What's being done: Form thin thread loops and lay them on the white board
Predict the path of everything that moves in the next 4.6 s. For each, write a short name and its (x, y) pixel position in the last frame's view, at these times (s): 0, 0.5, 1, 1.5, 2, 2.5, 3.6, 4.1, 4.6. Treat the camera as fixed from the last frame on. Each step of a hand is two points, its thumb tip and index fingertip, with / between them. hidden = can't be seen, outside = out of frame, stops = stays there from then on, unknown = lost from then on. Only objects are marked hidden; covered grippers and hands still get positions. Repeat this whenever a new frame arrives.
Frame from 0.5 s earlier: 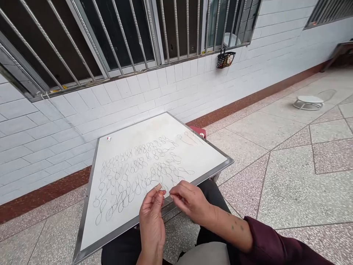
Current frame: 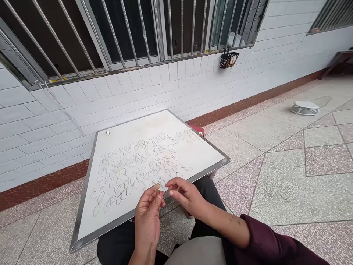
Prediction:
thin thread loop: (165, 193) (167, 199) (168, 203) (173, 219) (178, 231) (181, 227) (178, 225) (175, 219) (170, 202)
left hand: (162, 193)/(158, 186) (165, 198)/(162, 189) (166, 204)/(164, 193) (169, 228)/(169, 205) (175, 239)/(177, 211) (180, 242)/(183, 217) (176, 231)/(177, 205) (175, 214)/(173, 198) (163, 204)/(156, 192)
right hand: (168, 194)/(166, 189) (168, 197)/(170, 197) (176, 205)/(166, 195) (187, 211)/(177, 215) (185, 227)/(181, 229) (189, 229)/(185, 231) (186, 218)/(182, 220) (177, 219)/(178, 222) (177, 205)/(175, 206)

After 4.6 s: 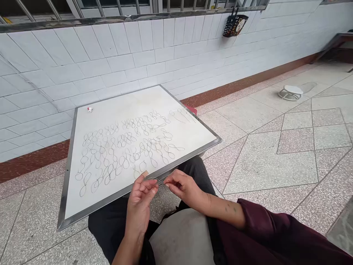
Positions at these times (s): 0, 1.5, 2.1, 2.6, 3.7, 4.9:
left hand: (153, 186)/(146, 173) (163, 186)/(157, 175) (163, 187)/(157, 177) (162, 187)/(158, 177) (163, 187)/(151, 178) (162, 192)/(154, 181)
right hand: (167, 185)/(165, 187) (162, 181)/(161, 179) (163, 181)/(164, 180) (162, 183)/(162, 179) (158, 185)/(161, 183) (163, 189)/(154, 185)

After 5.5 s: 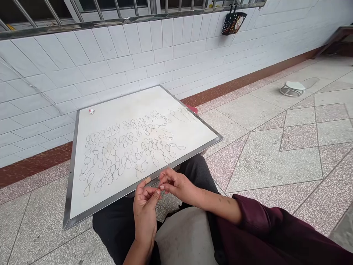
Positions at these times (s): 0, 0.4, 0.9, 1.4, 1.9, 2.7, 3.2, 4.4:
thin thread loop: (161, 189) (162, 188) (154, 192) (152, 193) (152, 189) (150, 189) (148, 190) (152, 188)
left hand: (159, 187)/(149, 180) (162, 188)/(153, 179) (153, 186)/(144, 178) (150, 185)/(144, 176) (150, 183)/(143, 173) (144, 184)/(135, 177) (142, 184)/(129, 176) (135, 182)/(118, 175)
right hand: (159, 188)/(160, 181) (164, 177)/(160, 183) (155, 200)/(155, 191) (154, 199)/(156, 194) (155, 195)/(155, 195) (154, 192)/(154, 196) (154, 194)/(147, 190) (165, 192)/(164, 196)

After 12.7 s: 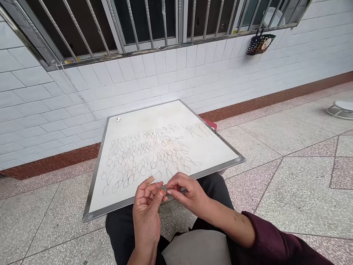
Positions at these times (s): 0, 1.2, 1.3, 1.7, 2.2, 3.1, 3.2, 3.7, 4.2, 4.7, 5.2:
thin thread loop: (164, 189) (164, 192) (165, 193) (167, 194) (168, 195) (167, 195) (166, 194) (166, 189) (166, 190) (168, 199) (161, 196)
left hand: (161, 189)/(152, 179) (159, 189)/(151, 179) (160, 189)/(153, 179) (164, 189)/(156, 179) (164, 190)/(152, 178) (164, 190)/(158, 178) (162, 189)/(157, 178) (166, 190)/(157, 177) (163, 189)/(153, 177) (162, 189)/(153, 178) (148, 186)/(137, 179)
right hand: (169, 190)/(166, 190) (166, 196)/(165, 190) (166, 199)/(165, 191) (168, 198)/(164, 188) (168, 198)/(166, 189) (169, 197)/(164, 188) (169, 196)/(164, 187) (168, 193)/(167, 191) (168, 191)/(167, 192) (169, 192)/(168, 185) (171, 197)/(174, 196)

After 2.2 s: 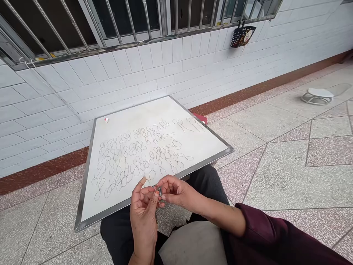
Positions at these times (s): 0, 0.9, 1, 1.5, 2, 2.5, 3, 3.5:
thin thread loop: (161, 195) (160, 195) (159, 195) (159, 190) (158, 191) (162, 200) (154, 197) (148, 194)
left hand: (156, 190)/(144, 179) (156, 190)/(150, 179) (155, 190)/(149, 179) (159, 191)/(149, 178) (156, 190)/(145, 178) (154, 190)/(145, 179) (140, 188)/(128, 182) (142, 187)/(129, 182)
right hand: (161, 199)/(158, 189) (161, 197)/(157, 189) (162, 196)/(157, 187) (161, 193)/(160, 191) (160, 191)/(160, 192) (161, 192)/(161, 185) (164, 197)/(167, 195) (157, 202)/(150, 194)

